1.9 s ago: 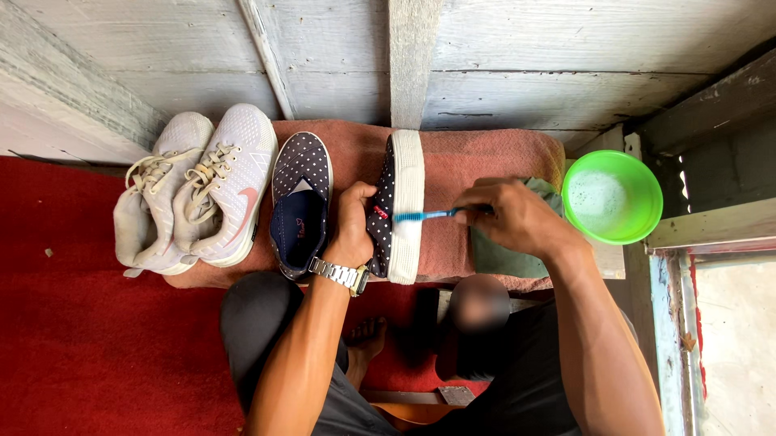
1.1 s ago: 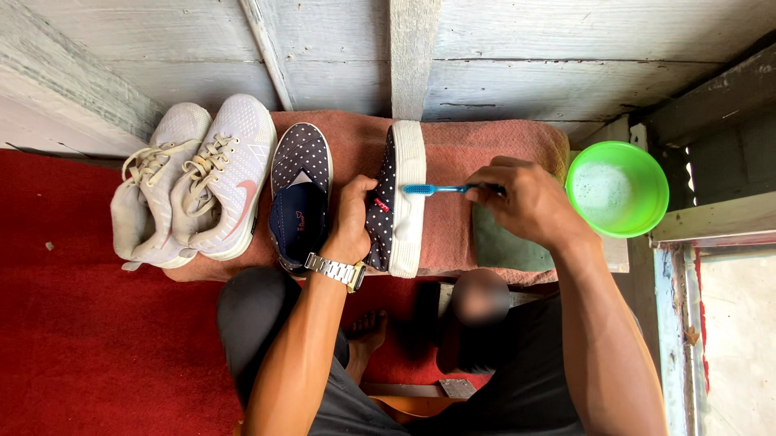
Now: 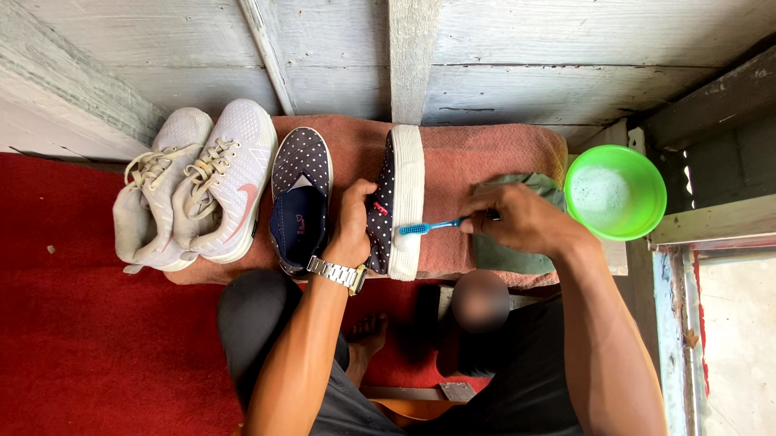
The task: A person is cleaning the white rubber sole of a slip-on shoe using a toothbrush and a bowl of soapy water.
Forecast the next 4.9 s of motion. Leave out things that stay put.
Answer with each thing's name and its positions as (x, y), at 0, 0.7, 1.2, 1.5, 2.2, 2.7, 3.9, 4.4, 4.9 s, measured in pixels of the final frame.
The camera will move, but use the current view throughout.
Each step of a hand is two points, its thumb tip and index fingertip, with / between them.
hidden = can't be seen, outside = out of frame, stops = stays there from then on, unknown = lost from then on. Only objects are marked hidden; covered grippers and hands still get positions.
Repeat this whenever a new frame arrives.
navy polka-dot slip-on shoe: (398, 203) (398, 201) (399, 202) (399, 201) (399, 193) (396, 189) stops
blue toothbrush: (447, 224) (442, 234) (448, 204) (450, 230) (447, 221) (446, 219) (443, 237) (443, 234) (448, 214)
left hand: (377, 188)/(382, 190) (378, 187)/(382, 190) (379, 183)/(385, 186) (389, 178)/(394, 180) (381, 176)/(382, 178) (379, 169)/(379, 170) (373, 167)/(376, 170) stops
right hand: (463, 220)/(454, 224) (462, 235)/(451, 231) (469, 210)/(460, 204) (468, 231)/(455, 227) (462, 221)/(449, 217) (461, 216)/(449, 212) (463, 234)/(451, 228) (470, 233)/(451, 224) (468, 219)/(462, 210)

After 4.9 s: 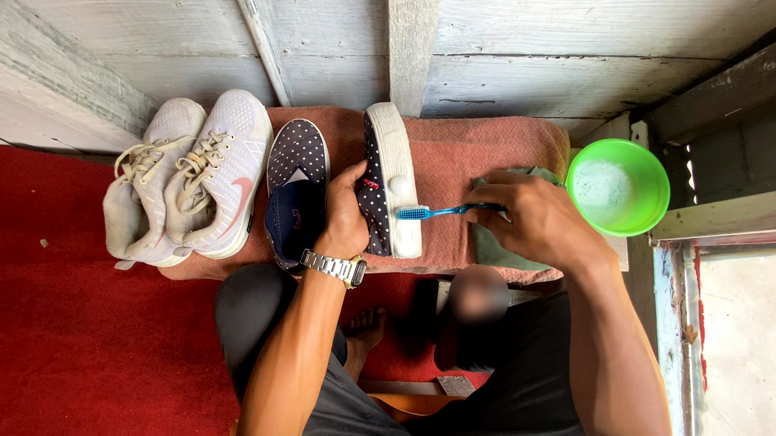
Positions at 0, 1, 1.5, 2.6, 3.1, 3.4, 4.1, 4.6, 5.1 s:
navy polka-dot slip-on shoe: (392, 183) (400, 191) (405, 207) (403, 221) stops
blue toothbrush: (449, 211) (452, 202) (455, 214) (467, 164) (463, 156) (463, 150) (463, 147) (470, 134) (464, 160)
left hand: (371, 160)/(375, 163) (379, 173)/(380, 173) (387, 191)/(392, 188) (386, 188)/(394, 190) stops
right hand: (469, 216)/(462, 207) (473, 207)/(465, 201) (474, 218)/(464, 216) (484, 169)/(478, 175) (496, 160)/(478, 167) (481, 158)/(476, 163) (481, 157)/(475, 163) (497, 151)/(490, 158) (498, 174)/(495, 187)

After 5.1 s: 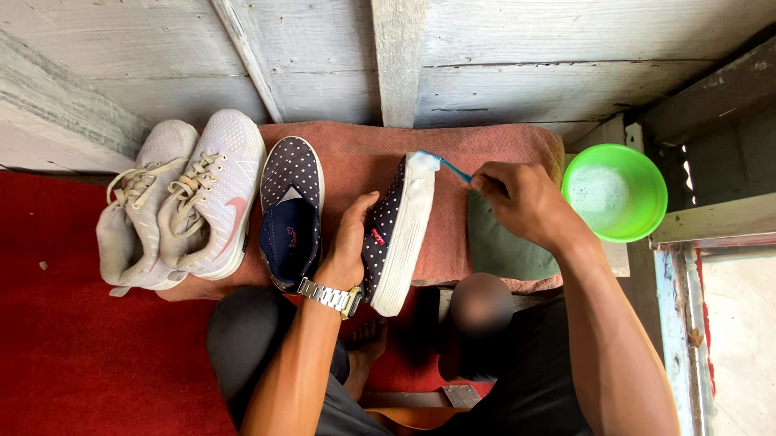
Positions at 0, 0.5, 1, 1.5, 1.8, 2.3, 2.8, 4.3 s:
blue toothbrush: (457, 172) (455, 165) (459, 158) (452, 168) (448, 165) (447, 159) (437, 179) (432, 158)
right hand: (491, 185)/(490, 198) (481, 173)/(469, 176) (482, 164)/(469, 161) (470, 159)/(462, 163) (467, 159)/(464, 166) (465, 155)/(463, 155) (454, 184)/(449, 177) (447, 161)/(441, 159)

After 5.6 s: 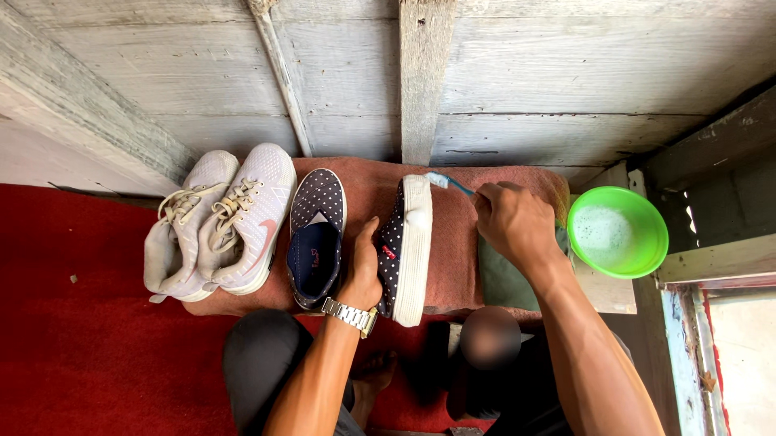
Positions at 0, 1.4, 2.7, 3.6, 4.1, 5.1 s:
blue toothbrush: (462, 188) (447, 184) (450, 187) (453, 192) (454, 188) (453, 196)
right hand: (480, 200)/(480, 203) (466, 184)/(463, 185) (466, 190)/(469, 192) (468, 200)/(472, 200) (470, 195)/(473, 196) (469, 201)/(467, 201)

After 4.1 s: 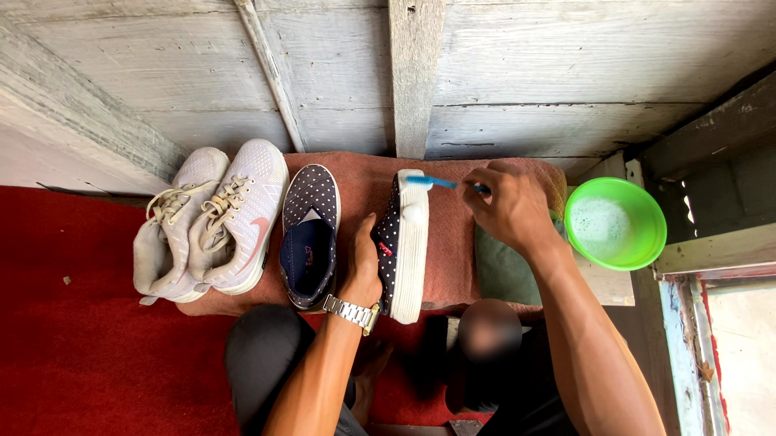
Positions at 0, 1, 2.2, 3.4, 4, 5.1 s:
blue toothbrush: (447, 183) (446, 191) (447, 190) (450, 193) stops
right hand: (464, 189)/(467, 190) (463, 196)/(461, 196) (464, 195)/(461, 193) (466, 197)/(462, 195) (462, 203)/(457, 199) (468, 205)/(467, 200)

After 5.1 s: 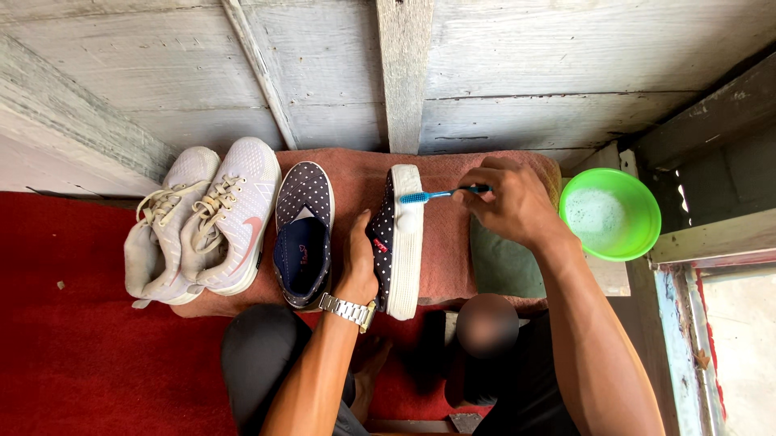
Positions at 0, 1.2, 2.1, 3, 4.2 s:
blue toothbrush: (444, 193) (443, 199) (442, 205) (445, 201) (448, 208)
right hand: (463, 199)/(461, 194) (462, 204)/(458, 196) (462, 208)/(454, 201) (465, 205)/(455, 197) (465, 215)/(459, 210)

